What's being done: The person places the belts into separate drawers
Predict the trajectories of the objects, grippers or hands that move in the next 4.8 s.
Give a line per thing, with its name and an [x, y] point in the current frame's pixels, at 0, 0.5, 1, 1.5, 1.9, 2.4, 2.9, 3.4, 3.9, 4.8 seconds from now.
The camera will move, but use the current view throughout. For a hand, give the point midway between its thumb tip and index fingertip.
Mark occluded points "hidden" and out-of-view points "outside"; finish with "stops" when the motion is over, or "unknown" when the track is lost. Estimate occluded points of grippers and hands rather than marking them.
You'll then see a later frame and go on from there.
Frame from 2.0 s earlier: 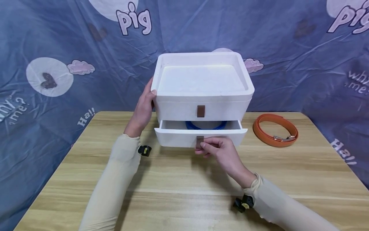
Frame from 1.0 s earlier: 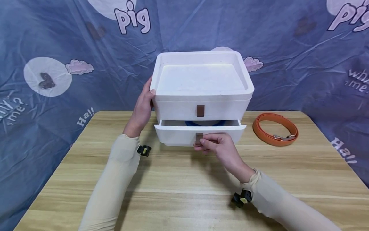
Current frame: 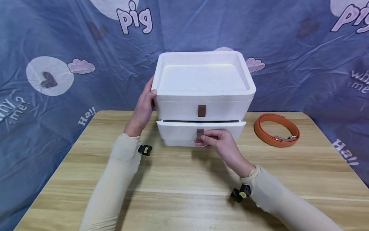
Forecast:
right hand: [203, 137] [204, 137] [203, 135] [204, 134] [204, 133] [203, 131] [203, 132] [206, 136] [208, 144] [206, 145]

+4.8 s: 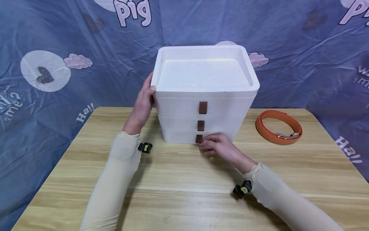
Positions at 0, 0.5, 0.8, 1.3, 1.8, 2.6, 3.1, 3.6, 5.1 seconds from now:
right hand: [207, 143] [206, 144] [205, 143] [202, 143] [202, 144] [202, 145] [202, 147] [202, 148] [203, 153]

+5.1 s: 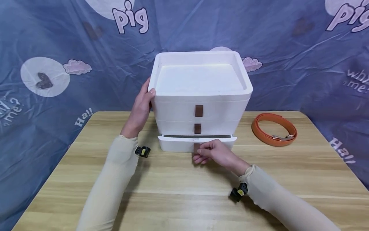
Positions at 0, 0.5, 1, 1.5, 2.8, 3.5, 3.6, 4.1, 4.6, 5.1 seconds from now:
right hand: [200, 155] [200, 155] [201, 156] [200, 157] [201, 160] [201, 163] [201, 163] [201, 165] stops

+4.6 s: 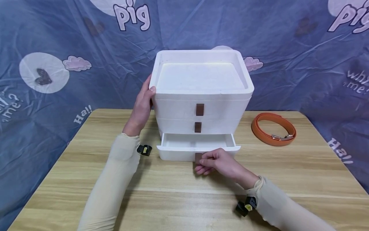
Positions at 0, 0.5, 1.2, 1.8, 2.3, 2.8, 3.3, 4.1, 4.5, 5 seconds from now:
right hand: [202, 165] [202, 167] [202, 168] [202, 170] [202, 172] [202, 173] [202, 174] [201, 176] stops

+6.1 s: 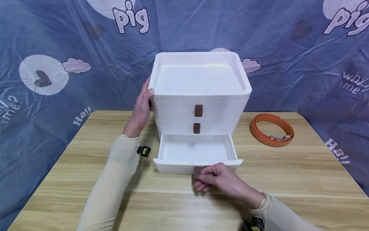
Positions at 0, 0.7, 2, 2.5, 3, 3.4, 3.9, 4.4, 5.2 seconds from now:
right hand: [201, 182] [201, 184] [201, 187] [201, 188] [201, 188] [201, 189] [201, 191] [201, 191] [215, 191]

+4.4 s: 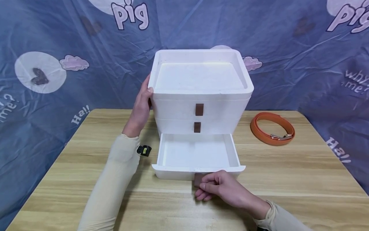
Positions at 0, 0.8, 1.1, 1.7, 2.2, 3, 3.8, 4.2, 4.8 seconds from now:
right hand: [202, 191] [217, 191] [245, 170] [275, 137] [280, 131] [278, 133] [273, 138] stops

